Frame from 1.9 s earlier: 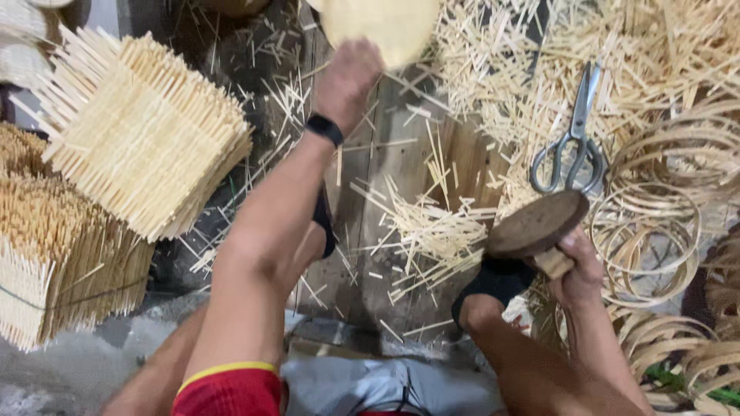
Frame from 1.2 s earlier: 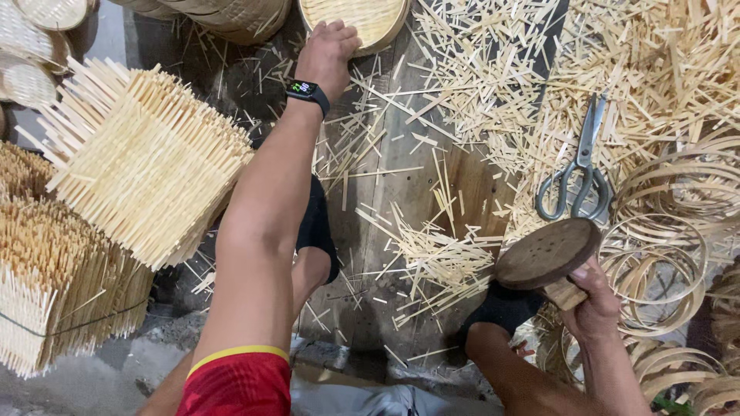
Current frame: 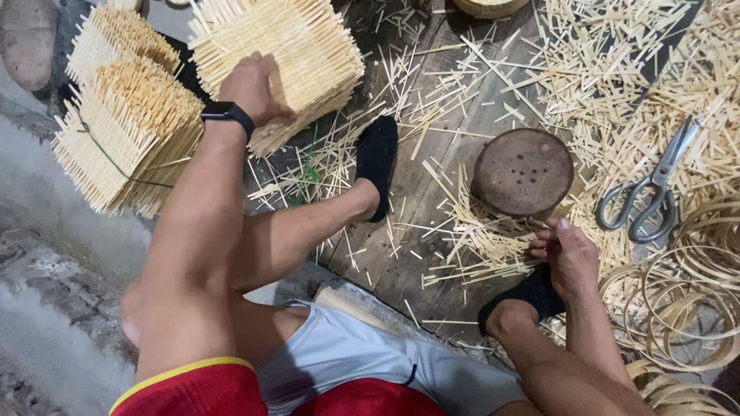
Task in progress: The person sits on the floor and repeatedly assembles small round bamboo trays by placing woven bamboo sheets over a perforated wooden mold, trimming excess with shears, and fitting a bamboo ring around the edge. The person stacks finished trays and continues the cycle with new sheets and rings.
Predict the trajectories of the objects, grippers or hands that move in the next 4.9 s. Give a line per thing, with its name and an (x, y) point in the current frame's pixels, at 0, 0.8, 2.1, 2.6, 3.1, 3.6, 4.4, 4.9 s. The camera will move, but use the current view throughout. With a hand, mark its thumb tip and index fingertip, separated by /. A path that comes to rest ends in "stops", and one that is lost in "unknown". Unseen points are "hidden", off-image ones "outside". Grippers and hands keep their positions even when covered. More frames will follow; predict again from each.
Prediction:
woven bamboo sheet: (275, 55) (267, 59) (531, 168) (543, 168) (539, 187) stops
thin bamboo ring: hidden hidden hidden hidden hidden (697, 343) outside (611, 407)
left hand: (295, 118)/(269, 68) (213, 82)/(203, 82) (484, 155)/(480, 130) (491, 156)/(480, 124) (482, 127)/(454, 84) (602, 256)/(607, 242) (675, 318)/(692, 329) (626, 229)/(584, 293)
right hand: (565, 222)/(548, 224) (565, 223)/(547, 223) (563, 197)/(572, 184) (618, 212)/(631, 207) outside outside (708, 386)/outside (619, 305)/(641, 312)

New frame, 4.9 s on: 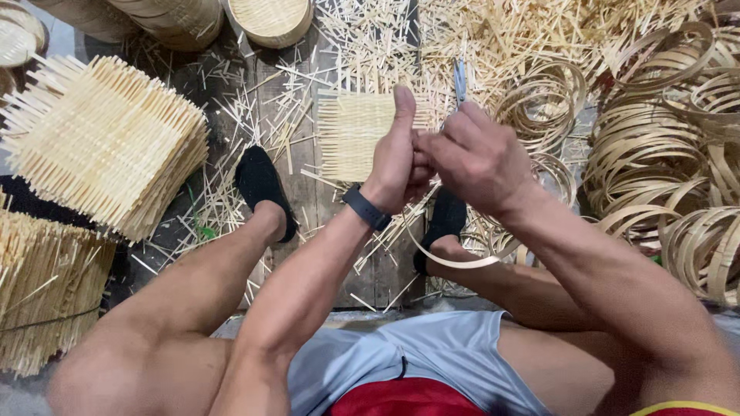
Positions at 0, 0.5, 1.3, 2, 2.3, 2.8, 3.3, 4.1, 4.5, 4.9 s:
woven bamboo sheet: (364, 136) (364, 136) (364, 136) (364, 136) (364, 136) (364, 136) (393, 108) (370, 127) hidden hidden
thin bamboo ring: (465, 209) (411, 136) (374, 143) (371, 140) (371, 141) (373, 143) (387, 122) (370, 132) (370, 123) (364, 124)
large metal shears: (460, 87) (460, 87) (460, 87) (460, 87) (460, 87) (460, 87) (460, 87) (460, 87) (460, 87) (457, 109)
left hand: (395, 92)/(410, 153) (359, 86)/(357, 103) (335, 139)/(331, 134) (335, 141)/(328, 134) (334, 142)/(328, 137) (337, 147)/(331, 143) (378, 92)/(380, 92) (377, 105)/(369, 94) (360, 161)/(368, 153) (388, 136)/(359, 103)
right hand: (420, 137)/(433, 133) (472, 93)/(466, 126) (410, 135)/(413, 125) (408, 131)/(412, 126) (407, 134)/(411, 129) (405, 135)/(410, 130) (362, 173)/(361, 133) (420, 82)/(419, 87) (476, 152)/(483, 155) (449, 146)/(461, 133)

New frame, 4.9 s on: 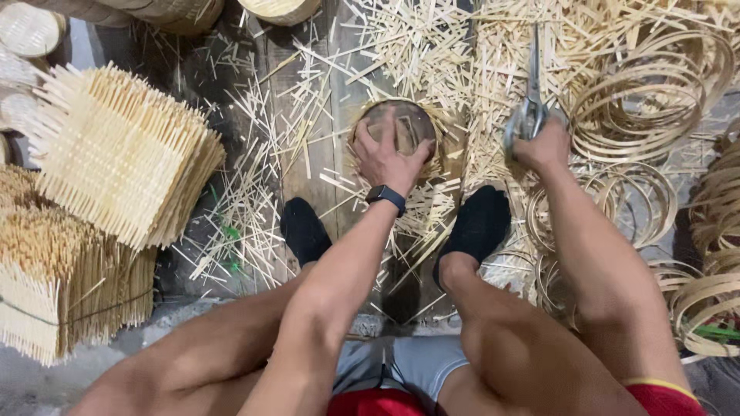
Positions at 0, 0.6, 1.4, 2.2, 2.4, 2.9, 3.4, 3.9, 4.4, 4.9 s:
round perforated wooden mold: (394, 134) (413, 140) (422, 149) (421, 154) (413, 148) (412, 152) (419, 155) (417, 153) (411, 156) (411, 161)
thin bamboo ring: (394, 136) (413, 140) (421, 149) (420, 154) (413, 148) (411, 152) (418, 154) (416, 153) (411, 155) (412, 160)
large metal shears: (533, 102) (462, 172) (478, 136) (472, 135) (483, 137) (483, 136) (477, 132) (470, 134) (481, 137) (473, 139)
left hand: (426, 148)/(391, 106) (435, 167)/(399, 118) (423, 182)/(420, 125) (421, 177)/(408, 126) (428, 171)/(393, 125) (435, 176)/(388, 127) (422, 191)/(418, 127) (429, 180)/(397, 124) (409, 185)/(421, 129) (404, 185)/(439, 143)
right hand: (514, 147)/(535, 129) (449, 186)/(462, 202) (498, 157)/(521, 139) (499, 153)/(520, 141) (502, 151)/(520, 144) (494, 156)/(519, 136) (491, 157)/(525, 147) (498, 153)/(521, 147) (504, 153)/(521, 155) (497, 155)/(515, 150)

